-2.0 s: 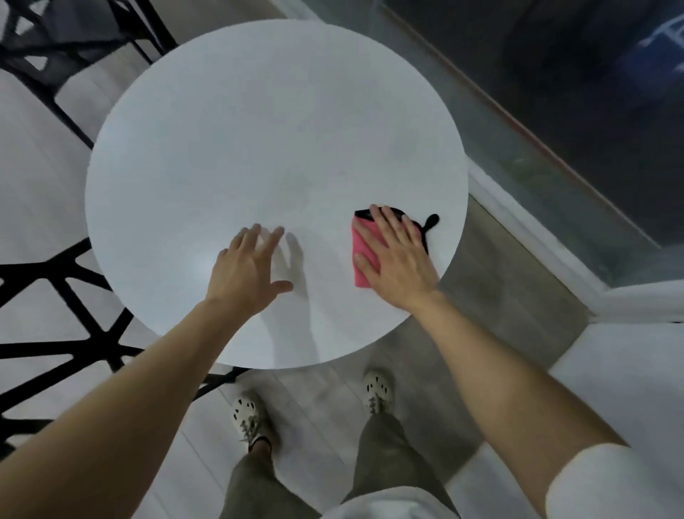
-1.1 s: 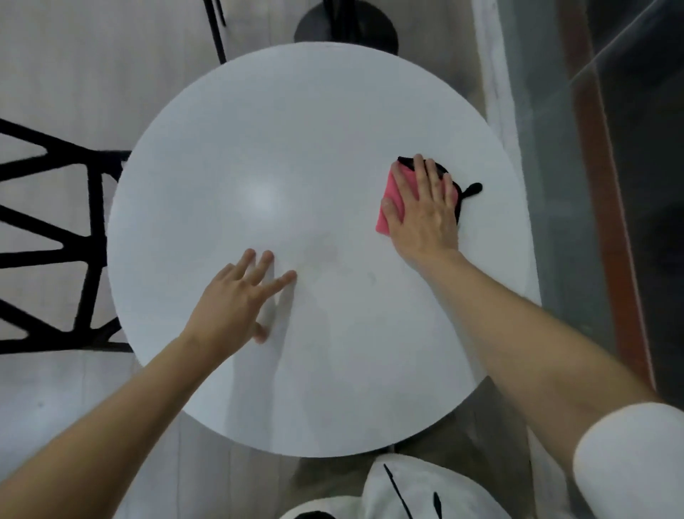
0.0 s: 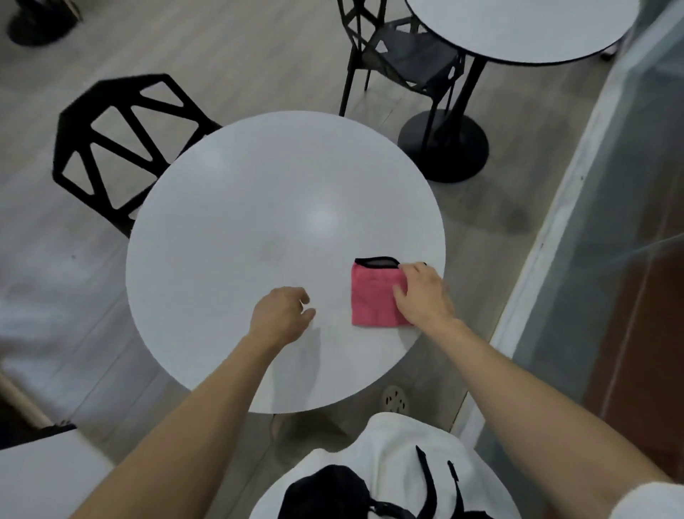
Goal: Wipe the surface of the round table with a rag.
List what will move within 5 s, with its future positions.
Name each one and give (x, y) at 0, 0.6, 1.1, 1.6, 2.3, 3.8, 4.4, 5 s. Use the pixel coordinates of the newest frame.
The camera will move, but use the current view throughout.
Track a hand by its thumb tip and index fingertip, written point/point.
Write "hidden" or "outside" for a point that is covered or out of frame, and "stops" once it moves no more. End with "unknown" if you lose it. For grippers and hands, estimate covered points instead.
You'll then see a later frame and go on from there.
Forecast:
pink rag with black trim: (383, 293) (350, 315) (277, 362) (107, 414) (120, 299) (152, 343) (134, 314) (140, 333)
left hand: (311, 309)/(306, 303) (338, 301)/(337, 272) (267, 331)/(282, 331) (154, 327)/(164, 326) (145, 220)/(166, 258) (158, 212)/(153, 261) (172, 294)/(184, 310) (172, 292)/(186, 309)
right hand: (397, 284)/(402, 269) (364, 340)/(377, 342) (261, 387)/(301, 371) (103, 427)/(103, 439) (128, 274)/(126, 276) (150, 331)/(147, 363) (132, 306)/(128, 335) (139, 324)/(139, 354)

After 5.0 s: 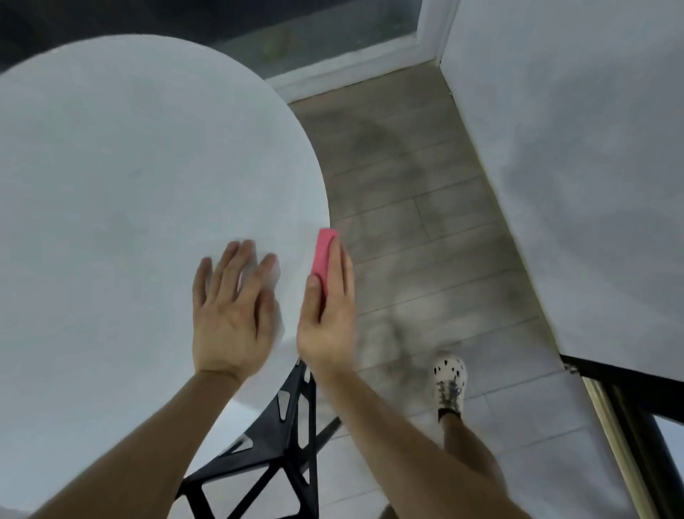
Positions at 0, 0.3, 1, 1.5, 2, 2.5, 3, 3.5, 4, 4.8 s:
pink rag with black trim: (323, 259) (310, 156) (248, 81) (203, 55) (168, 47) (129, 42) (62, 51) (13, 69) outside outside
left hand: (260, 287)/(264, 254) (261, 289)/(264, 252) (208, 106)/(184, 87) (208, 108)/(185, 90) (209, 117)/(184, 97) (97, 84)/(70, 83) (5, 101)/outside (9, 123)/outside (11, 126)/outside outside
right hand: (317, 271)/(338, 234) (308, 155)/(309, 124) (255, 89)/(241, 59) (209, 57)/(190, 35) (175, 46)/(155, 36) (131, 38)/(115, 31) (63, 45)/(43, 52) (15, 68)/outside outside outside

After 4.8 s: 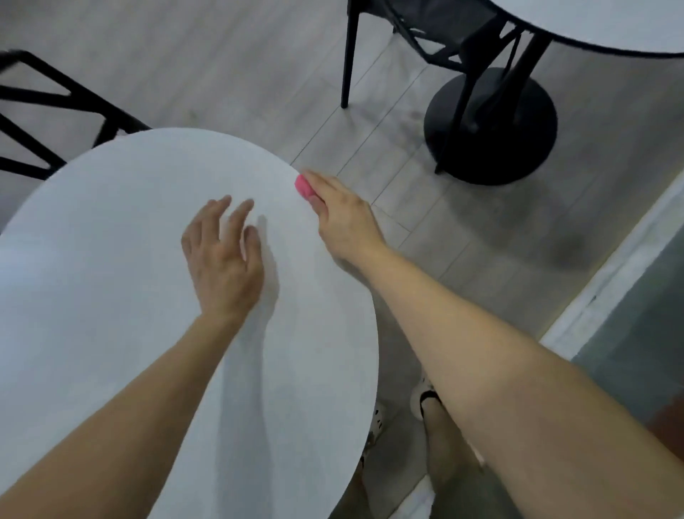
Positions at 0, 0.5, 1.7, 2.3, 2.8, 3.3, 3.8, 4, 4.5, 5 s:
pink rag with black trim: (306, 189) (271, 163) (149, 142) (90, 163) (64, 171) (28, 209) outside outside (14, 518) outside
left hand: (244, 226)/(240, 202) (241, 195)/(222, 174) (252, 203)/(228, 179) (101, 215)/(68, 221) (106, 211)/(67, 235) (110, 210)/(71, 234) (99, 208)/(63, 235) (83, 282)/(54, 394) (74, 279)/(62, 393) (67, 276)/(58, 395)
right hand: (308, 185)/(303, 167) (273, 160)/(262, 146) (144, 137)/(140, 136) (89, 159)/(73, 163) (63, 169)/(54, 175) (24, 200)/(15, 214) outside outside (9, 498)/outside outside

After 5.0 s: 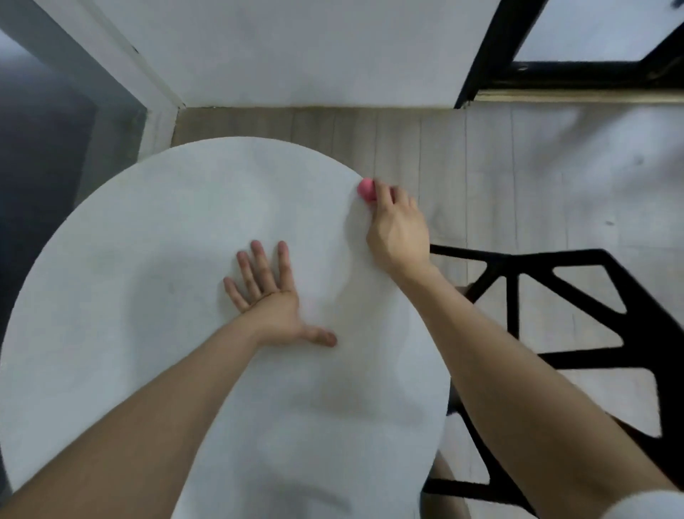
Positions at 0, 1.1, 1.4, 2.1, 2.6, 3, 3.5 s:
pink rag with black trim: (369, 192) outside hidden hidden hidden hidden outside
left hand: (343, 341)/(274, 244) outside unknown
right hand: (383, 212)/(377, 191) outside unknown

